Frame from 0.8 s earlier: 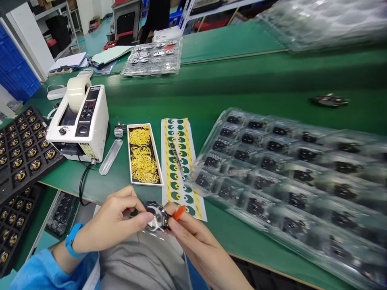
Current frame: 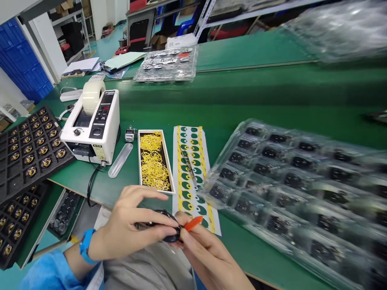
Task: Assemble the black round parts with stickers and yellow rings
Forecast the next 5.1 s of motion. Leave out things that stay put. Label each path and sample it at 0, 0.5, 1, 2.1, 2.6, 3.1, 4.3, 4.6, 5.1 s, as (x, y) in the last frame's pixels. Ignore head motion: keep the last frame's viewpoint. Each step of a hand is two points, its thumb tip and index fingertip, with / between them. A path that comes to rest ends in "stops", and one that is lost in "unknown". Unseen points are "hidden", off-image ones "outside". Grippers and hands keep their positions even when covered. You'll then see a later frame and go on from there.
black oval part: (164, 226) (136, 218) hidden (189, 106) stops
black oval part: (15, 156) (15, 156) (9, 170) (130, 193) (166, 205) (170, 203) (152, 208) (156, 205) (153, 202)
orange plastic stick: (193, 223) hidden hidden hidden (236, 253) (211, 252) (186, 240) (181, 237) (188, 231)
left hand: (174, 229)/(175, 229) (174, 281)/(174, 228) (24, 166)/(23, 166) (145, 195)/(145, 177) (151, 206)/(156, 188) (159, 203)/(155, 185) (166, 210)/(153, 207) (157, 218)/(163, 201) (148, 217)/(159, 196)

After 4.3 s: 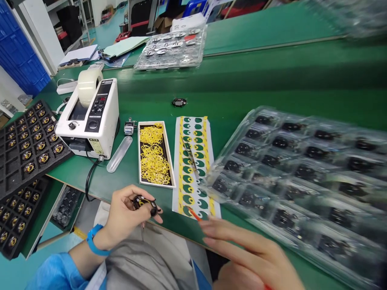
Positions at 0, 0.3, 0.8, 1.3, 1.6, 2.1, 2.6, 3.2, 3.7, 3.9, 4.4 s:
black oval part: (146, 206) (150, 203) (149, 200) (128, 189) (127, 183) (127, 182) (148, 190) (155, 200) (155, 197) (158, 199) (151, 203)
orange plastic stick: (184, 234) (179, 232) (186, 225) (188, 182) (318, 115) (310, 110) (208, 200) (193, 202) (179, 202) (178, 198) (196, 262)
small dark insert: hidden hidden hidden hidden hidden hidden (161, 197) (153, 200) (153, 195) (154, 197) (149, 202)
left hand: (164, 204)/(151, 201) (156, 212)/(161, 195) (146, 211)/(158, 190) (137, 201)/(134, 182) (130, 191)/(128, 177) (132, 189)/(129, 175) (156, 201)/(161, 181) (157, 211)/(162, 187) (157, 195)/(155, 188) (155, 196)/(152, 188) (160, 198)/(143, 199)

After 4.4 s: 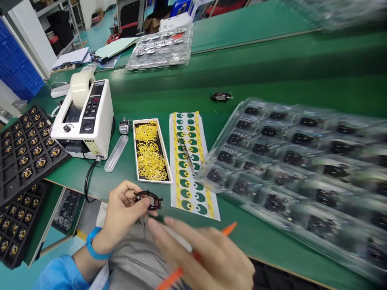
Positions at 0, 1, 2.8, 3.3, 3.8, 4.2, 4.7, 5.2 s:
black oval part: (148, 201) (148, 208) (151, 206) (159, 208) (167, 211) (164, 216) (164, 216) (166, 215)
orange plastic stick: (197, 257) (192, 228) hidden hidden (202, 217) (198, 214) (195, 214) (201, 215)
piece of clear tape: hidden hidden hidden (76, 157) (122, 183) (165, 220) (166, 219) (168, 216)
left hand: (158, 196)/(142, 198) (148, 208)/(156, 195) (142, 211)/(139, 191) (72, 149)/(79, 160) (113, 177)/(112, 193) (163, 214)/(157, 226) (159, 214)/(154, 227) (143, 198)/(133, 208)
right hand: (163, 227)/(151, 227) (161, 211)/(153, 206) unknown

